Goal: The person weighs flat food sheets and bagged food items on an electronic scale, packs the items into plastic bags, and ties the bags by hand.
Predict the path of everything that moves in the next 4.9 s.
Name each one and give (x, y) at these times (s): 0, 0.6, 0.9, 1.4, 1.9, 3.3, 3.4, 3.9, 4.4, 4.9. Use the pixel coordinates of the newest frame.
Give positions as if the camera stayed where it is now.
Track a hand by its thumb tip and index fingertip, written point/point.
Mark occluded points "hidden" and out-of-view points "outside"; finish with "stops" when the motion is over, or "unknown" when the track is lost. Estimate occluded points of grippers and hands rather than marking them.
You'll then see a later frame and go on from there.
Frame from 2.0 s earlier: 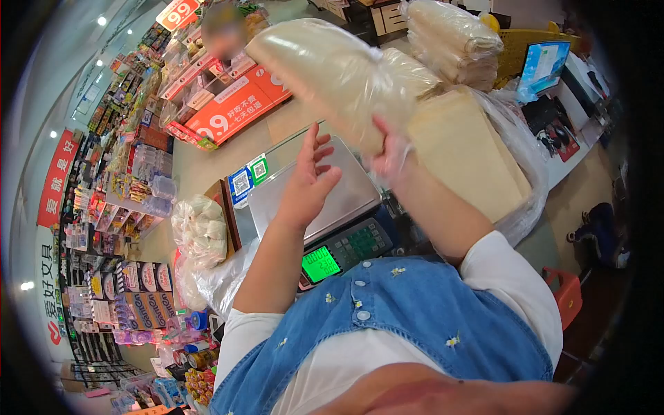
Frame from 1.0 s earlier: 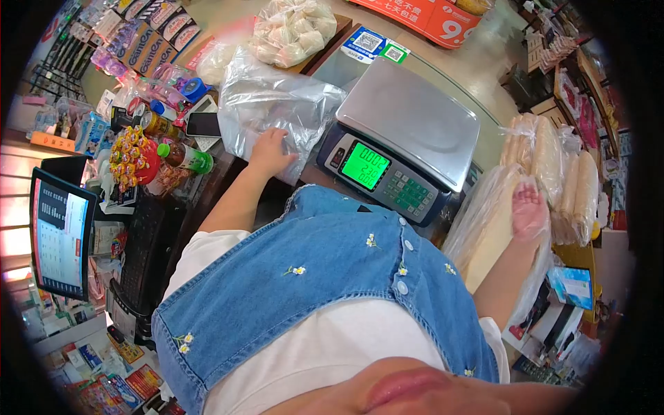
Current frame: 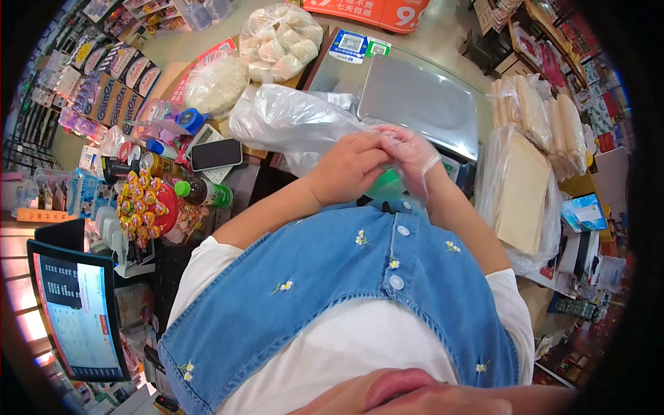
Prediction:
clear plastic bag: (301, 122) (408, 153) (424, 162) (447, 190) (453, 192) (476, 181) (473, 184) (474, 190) (471, 191) (466, 189)
left hand: (374, 162)/(378, 153) (351, 134)/(359, 142) (361, 145)/(362, 150) (429, 166)/(429, 170) (442, 169)/(439, 177) (480, 148)/(483, 154) (484, 156)/(485, 162) (478, 163)/(474, 170) (474, 168)/(471, 174) (467, 163)/(467, 169)
right hand: (389, 138)/(376, 131) (486, 155)/(480, 146) (486, 175)/(493, 165) (452, 189)/(447, 183) (453, 182)/(449, 185) (504, 152)/(495, 156) (498, 155)/(490, 159) (486, 173)/(482, 177) (475, 185)/(480, 185) (468, 184)/(476, 183)

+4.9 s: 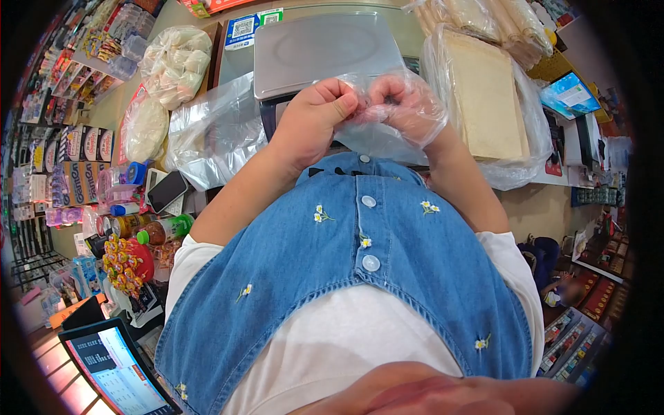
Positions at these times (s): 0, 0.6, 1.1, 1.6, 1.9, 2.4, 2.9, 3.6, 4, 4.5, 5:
clear plastic bag: (371, 122) (376, 114) (355, 93) (318, 36) (330, 59) (346, 55) (393, 108) stops
thick stack of tofu sheets: (486, 98) (486, 98) (486, 98) (486, 98) (486, 98) (486, 98) (484, 93) (484, 93) (495, 74) (486, 36) (339, 36)
left hand: (352, 94)/(357, 100) (285, 87)/(280, 80) (335, 69)/(336, 50) (213, 94)/(221, 82) (244, 115)/(247, 98) (293, 96)/(292, 69) (304, 107)/(305, 84) (304, 115)/(306, 94) (313, 101)/(318, 80) (335, 17)/(383, 38) (250, 78)/(251, 44)
right hand: (366, 116)/(379, 110) (456, 72)/(451, 76) (365, 63)/outside (430, 79)/(428, 72) (435, 122)/(433, 102) (478, 156)/(485, 124) (487, 124)/(490, 124) (476, 136)/(485, 126) (516, 92)/(527, 91) (574, 71)/(581, 50) (466, 43)/(453, 15)

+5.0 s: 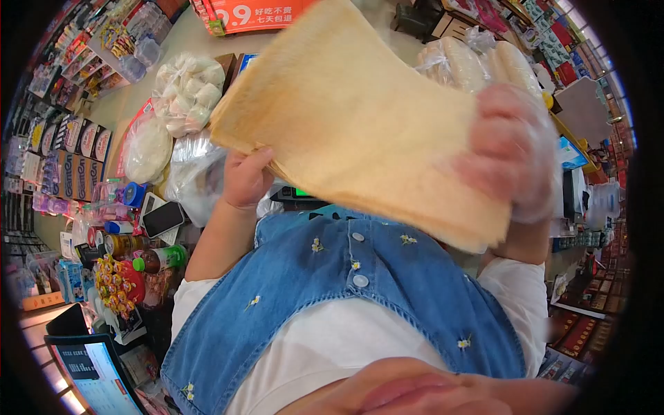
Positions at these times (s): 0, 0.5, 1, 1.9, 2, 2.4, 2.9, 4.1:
thick stack of tofu sheets: (358, 130) (329, 116) (334, 119) stops
thin stack of tofu sheets: (479, 177) (479, 177) (467, 167) (546, 119) (555, 125) (336, 93) (329, 116) (343, 121)
left hand: (270, 152)/(273, 113) (282, 158)/(285, 179) (276, 154)/(287, 169) (301, 150)/(308, 146) (312, 145)/(314, 131) (263, 123)/(265, 113) (258, 136)/(258, 124) (316, 161)/(317, 131)
right hand: (467, 179)/(464, 160) (442, 150)/(445, 132) (449, 212)/(462, 204) (574, 128)/(575, 114) (584, 111)/(583, 91) (446, 43)/(438, 42) (457, 171)/(468, 163) (505, 190)/(509, 182)

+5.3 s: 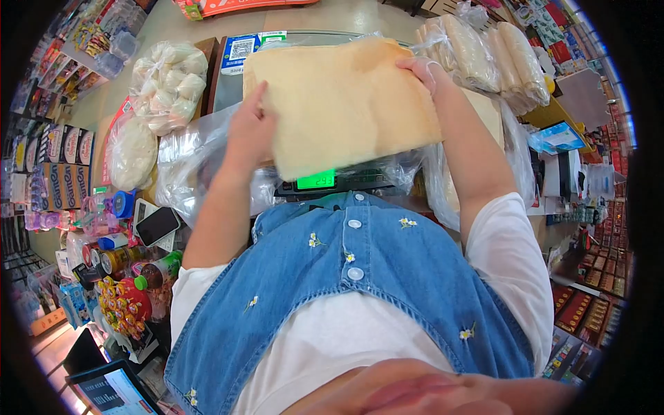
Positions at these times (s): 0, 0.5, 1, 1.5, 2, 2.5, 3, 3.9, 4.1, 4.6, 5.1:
clear plastic bag: (394, 169) (394, 169) (394, 169) (394, 169) (394, 169) (394, 169) (394, 169) (394, 169) (357, 112) (340, 94) (325, 102)
thick stack of tofu sheets: (336, 105) (336, 105) (336, 105) (331, 97) (343, 106) (357, 112) (401, 123) (444, 140) (465, 155) (507, 174) (491, 190)
beige tofu sheet: (348, 107) (330, 103) (330, 103) hidden hidden hidden hidden hidden hidden hidden hidden
left hand: (273, 118)/(266, 89) (256, 108)/(244, 88) (360, 127)/(361, 105) (250, 111)/(229, 110) (277, 108)/(280, 104) (288, 121)/(298, 116) (405, 157)/(401, 119) (423, 136)/(413, 106) (388, 147)/(387, 121) (289, 67)/(282, 57) (276, 178)/(238, 163)
right hand: (394, 64)/(386, 71) (463, 158)/(476, 149) (461, 185)/(465, 184) (414, 114)/(426, 98) (399, 112)/(392, 113) (422, 128)/(422, 114) (423, 148)/(398, 134) (471, 161)/(452, 138) (479, 172)/(465, 147) (507, 183)/(496, 157) (491, 187)/(468, 166)

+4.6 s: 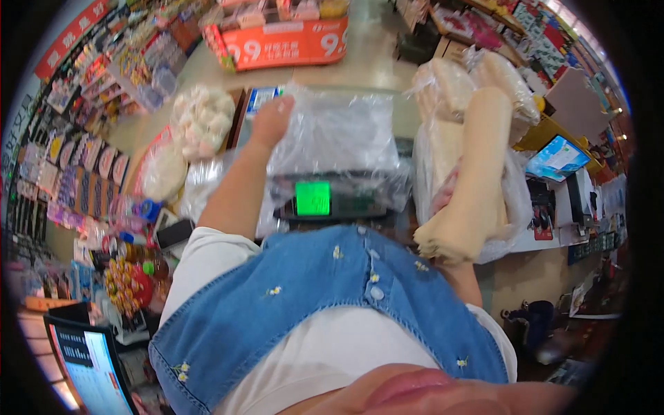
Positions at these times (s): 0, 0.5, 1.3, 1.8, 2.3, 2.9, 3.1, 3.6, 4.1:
clear plastic bag: (337, 135) (322, 145) (338, 154) (319, 146) (327, 140) (356, 143) (350, 136) (343, 136) (337, 134)
thick stack of tofu sheets: (475, 176) (451, 191) (381, 218) (330, 185) (334, 116) (345, 136) (340, 130) (342, 133) (337, 129)
left hand: (291, 109)/(288, 102) (279, 201)/(250, 186) (281, 133)/(300, 121) (266, 192)/(282, 179) (251, 231)/(260, 224) (375, 135)/(377, 111) (391, 174)/(400, 161) (343, 201)/(342, 187) (349, 158)/(362, 150)
right hand: (475, 184)/(458, 161) (454, 186)/(424, 168) (404, 220)/(376, 221) (358, 169)/(331, 168) (382, 164)/(384, 161) (416, 223)/(439, 188) (417, 202)/(449, 158) (336, 177)/(333, 199) (348, 170)/(343, 166)

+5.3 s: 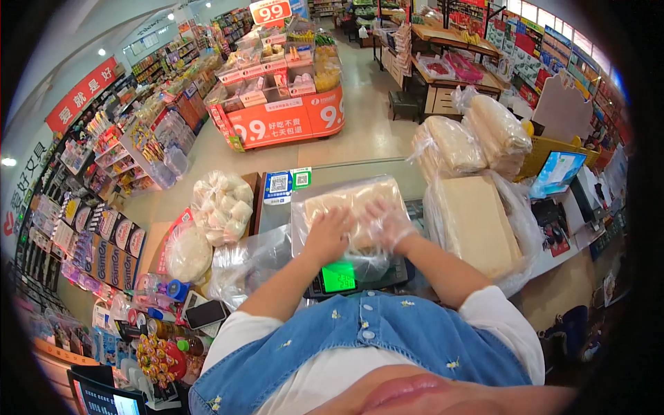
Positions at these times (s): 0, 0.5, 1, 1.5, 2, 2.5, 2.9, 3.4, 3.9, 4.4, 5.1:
clear plastic bag: (348, 211) (351, 205) (356, 222) (355, 221) (358, 218) (358, 216) (360, 220) (372, 220) (398, 222) (445, 131) (453, 134)
thick stack of tofu sheets: (348, 211) (352, 204) (356, 218) (355, 216) (356, 214) (355, 212) (356, 215) (364, 217) (384, 222) (435, 132) (455, 132)
left hand: (344, 232)/(352, 213) (350, 249)/(360, 235) (334, 232)/(333, 237) (352, 248)/(358, 243) (353, 255)/(348, 240) (356, 253)/(362, 244) (361, 247)/(367, 238) (362, 240)/(363, 234) (367, 223)/(371, 223) (399, 236)/(407, 212) (305, 290)/(302, 291)
right hand: (372, 229)/(365, 212) (365, 242)/(363, 222) (409, 227)/(406, 249) (364, 272)/(357, 268) (349, 250)/(342, 243) (365, 253)/(367, 251) (372, 240)/(375, 237) (399, 267)/(401, 270) (440, 251)/(419, 218) (466, 156)/(455, 148) (478, 145)/(471, 149)

